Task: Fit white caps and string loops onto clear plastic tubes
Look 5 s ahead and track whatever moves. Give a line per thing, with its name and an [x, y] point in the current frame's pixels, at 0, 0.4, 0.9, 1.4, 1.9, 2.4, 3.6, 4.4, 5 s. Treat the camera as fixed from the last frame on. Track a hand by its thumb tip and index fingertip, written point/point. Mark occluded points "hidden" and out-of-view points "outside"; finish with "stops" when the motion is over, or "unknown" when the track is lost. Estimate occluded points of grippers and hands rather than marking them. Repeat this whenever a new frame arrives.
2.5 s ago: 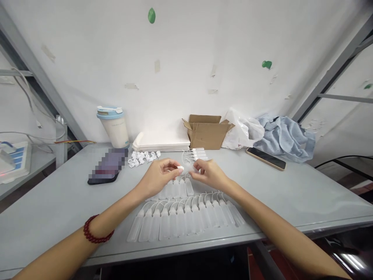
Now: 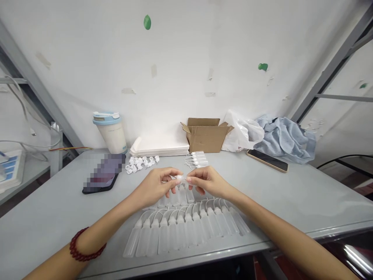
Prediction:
clear plastic tube with string loop: [185, 180] [186, 181] [186, 180] [187, 182] [191, 166] [185, 173] [187, 178] [187, 180] [191, 185]
small white cap: [179, 178] [179, 180] [180, 179] [181, 183] [185, 165] [178, 171] [180, 176] [180, 181] [185, 183]
left hand: [184, 179]/[184, 180] [185, 175]/[177, 191] [184, 177]/[180, 186] [185, 181]/[179, 192] [174, 167]/[170, 163] [182, 172]/[180, 172] [184, 174]/[179, 187] [186, 176]/[181, 193] [186, 183]/[180, 193]
right hand: [186, 179]/[187, 188] [185, 180]/[184, 186] [186, 175]/[186, 184] [187, 177]/[186, 184] [193, 165]/[191, 168] [187, 174]/[185, 171] [188, 177]/[185, 172] [189, 176]/[187, 179] [188, 174]/[198, 187]

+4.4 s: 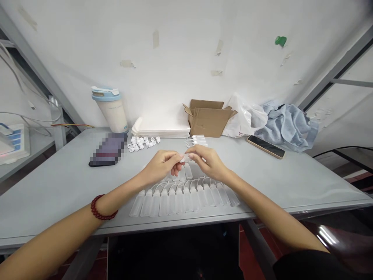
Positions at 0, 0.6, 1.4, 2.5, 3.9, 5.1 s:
clear plastic tube with string loop: [187, 157] [192, 161] [192, 161] [203, 156] [205, 149] [205, 149]
small white cap: [181, 157] [186, 160] [187, 160] [198, 155] [199, 148] [199, 148]
clear plastic tube with string loop: [188, 172] [188, 172] [188, 172] [188, 172] [188, 171] [190, 158]
small white cap: hidden hidden hidden hidden [162, 141] [175, 152]
left hand: [186, 155]/[181, 169] [186, 161]/[180, 170] [186, 160]/[177, 173] [157, 145]/[162, 143] [153, 147]/[166, 144] [181, 151]/[176, 152]
right hand: [189, 155]/[187, 158] [188, 152]/[197, 165] [187, 152]/[195, 166] [205, 159]/[205, 155] [186, 170]/[181, 172] [188, 161]/[188, 162]

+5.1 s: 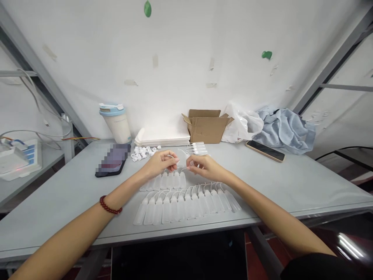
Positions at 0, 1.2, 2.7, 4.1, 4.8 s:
clear plastic tube with string loop: [190, 165] [189, 163] [190, 163] [189, 163] [193, 156]
small white cap: [175, 160] [184, 161] [184, 163] [183, 163] [187, 155]
left hand: [181, 159]/[177, 160] [184, 162]/[184, 165] [186, 162]/[184, 174] [188, 163]/[181, 178] [176, 160]/[173, 161]
right hand: [188, 168]/[188, 169] [189, 160]/[192, 162] [187, 160]/[187, 164] [188, 160]/[186, 164] [195, 147]/[197, 155]

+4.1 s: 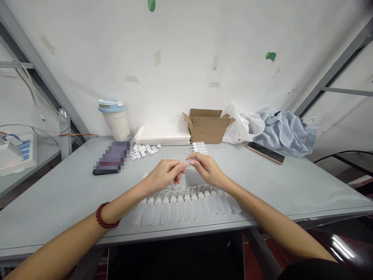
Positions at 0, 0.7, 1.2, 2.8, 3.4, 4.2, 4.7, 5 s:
clear plastic tube with string loop: [189, 163] [194, 156] [202, 141] stops
small white cap: [184, 163] [188, 154] [197, 140] [195, 143] stops
clear plastic tube with string loop: [182, 182] [182, 182] [182, 182] [182, 182] [185, 175] [188, 163] [185, 162] [186, 160]
small white cap: hidden hidden hidden [159, 147] [160, 154] [178, 158] stops
left hand: [188, 163]/[181, 178] [176, 159]/[173, 160] [152, 152]/[154, 151] [156, 155]/[159, 151] [160, 156]/[162, 154] [181, 158]/[180, 160] [181, 160]/[181, 162] [182, 159]/[182, 157]
right hand: [189, 160]/[186, 164] [195, 147]/[198, 155] [205, 141]/[201, 139] unknown

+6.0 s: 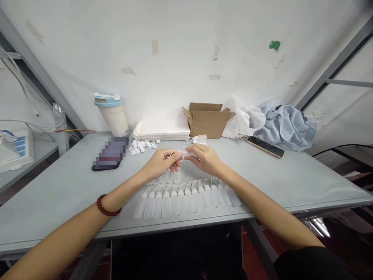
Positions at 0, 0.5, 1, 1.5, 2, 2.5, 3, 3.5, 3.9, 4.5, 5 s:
clear plastic tube with string loop: [187, 154] [188, 157] [186, 156] [186, 158] [188, 159] [187, 158] [201, 140] [202, 141] [195, 143] [186, 151] [200, 140]
small white cap: [181, 155] [181, 156] [180, 156] [181, 157] [182, 158] [181, 158] [195, 139] [196, 139] [188, 141] [179, 151] [195, 140]
left hand: [184, 153]/[181, 164] [183, 158]/[180, 164] [185, 154]/[180, 167] [184, 159]/[181, 165] [184, 159]/[180, 170] [183, 159]/[179, 170] [156, 146]/[159, 145] [157, 148]/[158, 148] [165, 139]/[164, 145] [180, 150]/[174, 157] [166, 151]/[165, 145]
right hand: [185, 157]/[185, 152] [184, 158]/[184, 159] [185, 157]/[185, 153] [190, 154]/[183, 154] [183, 163]/[185, 162] [185, 155]/[189, 163] [199, 141]/[196, 139] [200, 142]/[199, 139] [193, 145]/[190, 142] [187, 150]/[184, 149] [199, 141]/[196, 138]

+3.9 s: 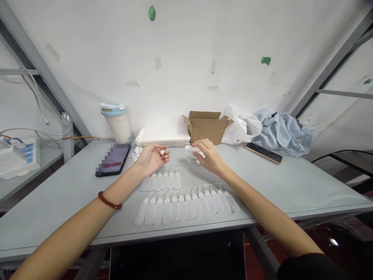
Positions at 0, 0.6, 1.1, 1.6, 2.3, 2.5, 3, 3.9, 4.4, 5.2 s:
clear plastic tube with string loop: [195, 149] [186, 157] [200, 147] stops
small white cap: [188, 148] [179, 157] [194, 147] stops
clear plastic tube with string loop: [177, 180] [177, 180] [177, 180] [177, 180] [177, 182] [178, 181] [186, 166] [185, 165] [184, 164] [183, 163]
small white cap: [162, 152] [162, 154] [163, 156] [165, 154] [171, 158] [172, 158] [174, 159] [179, 163] stops
left hand: [166, 146]/[165, 152] [180, 156]/[175, 163] [167, 157]/[166, 152] [172, 158]/[167, 152] [175, 160]/[174, 156] [176, 161]/[174, 157] [178, 160]/[177, 156] [182, 164]/[180, 165] [184, 159]/[181, 167] [184, 159]/[179, 169]
right hand: [193, 151]/[190, 148] [187, 156]/[185, 156] [199, 147]/[196, 145] [198, 147]/[197, 144] [180, 186]/[175, 185] [181, 185]/[176, 186] [184, 169]/[185, 171] [186, 165]/[188, 165] [186, 161]/[189, 161] [185, 161]/[187, 159]

